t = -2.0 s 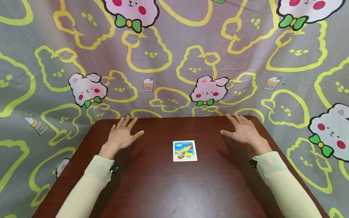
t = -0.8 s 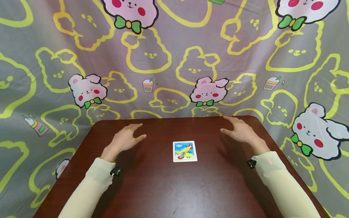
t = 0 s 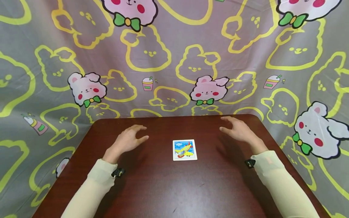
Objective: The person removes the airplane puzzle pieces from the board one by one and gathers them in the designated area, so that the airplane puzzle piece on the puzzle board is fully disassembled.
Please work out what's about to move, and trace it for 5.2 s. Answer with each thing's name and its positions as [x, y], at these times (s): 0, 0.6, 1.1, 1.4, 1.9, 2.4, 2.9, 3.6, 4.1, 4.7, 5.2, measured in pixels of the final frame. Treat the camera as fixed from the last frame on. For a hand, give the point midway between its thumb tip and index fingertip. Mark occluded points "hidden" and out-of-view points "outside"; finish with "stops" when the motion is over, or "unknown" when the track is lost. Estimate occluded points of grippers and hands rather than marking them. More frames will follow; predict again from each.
left hand: [146, 132] [152, 136] [156, 139] [158, 141] [162, 144] [167, 147] unknown
right hand: [221, 123] [218, 125] [215, 127] [213, 128] [209, 129] [205, 130] [202, 131] [196, 134] [192, 136] [187, 138] [183, 140]

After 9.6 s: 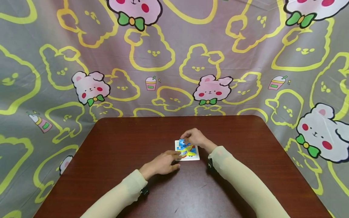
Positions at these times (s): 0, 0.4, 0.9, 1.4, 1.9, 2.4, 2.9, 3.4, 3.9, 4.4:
blue puzzle piece with cloud: [182, 143] [186, 142] [192, 140] [197, 140] [201, 141] stops
right hand: [182, 141] [186, 140] [192, 138] [198, 138] [202, 139] [202, 139] [202, 138] [198, 137] [194, 138] [190, 139]

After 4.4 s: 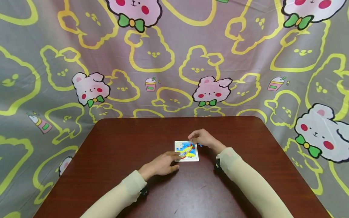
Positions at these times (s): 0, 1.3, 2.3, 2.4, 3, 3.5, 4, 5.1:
blue sky puzzle piece: [186, 145] [186, 145] [186, 144] [186, 144] [185, 144] [185, 144] [186, 143] [196, 142]
right hand: [190, 140] [187, 142] [186, 141] [186, 142] [186, 143] [186, 143] [187, 141] [197, 139]

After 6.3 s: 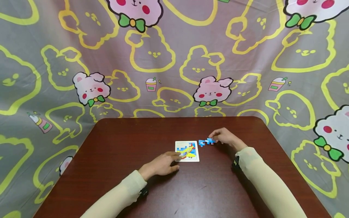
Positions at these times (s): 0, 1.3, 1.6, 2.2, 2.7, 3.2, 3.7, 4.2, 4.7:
right hand: [211, 138] [209, 138] [206, 137] [200, 138] [195, 140] [193, 142] [191, 143] stops

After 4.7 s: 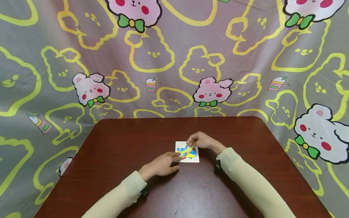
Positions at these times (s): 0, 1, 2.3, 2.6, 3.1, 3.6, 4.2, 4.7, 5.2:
puzzle piece with airplane tail: [193, 145] [192, 145] [193, 145] [193, 145] [191, 145] [192, 145] [194, 145] [198, 144] [204, 143]
right hand: [190, 145] [191, 145] [191, 148] [191, 148] [190, 145] [191, 144] [195, 142] [198, 140] [204, 139]

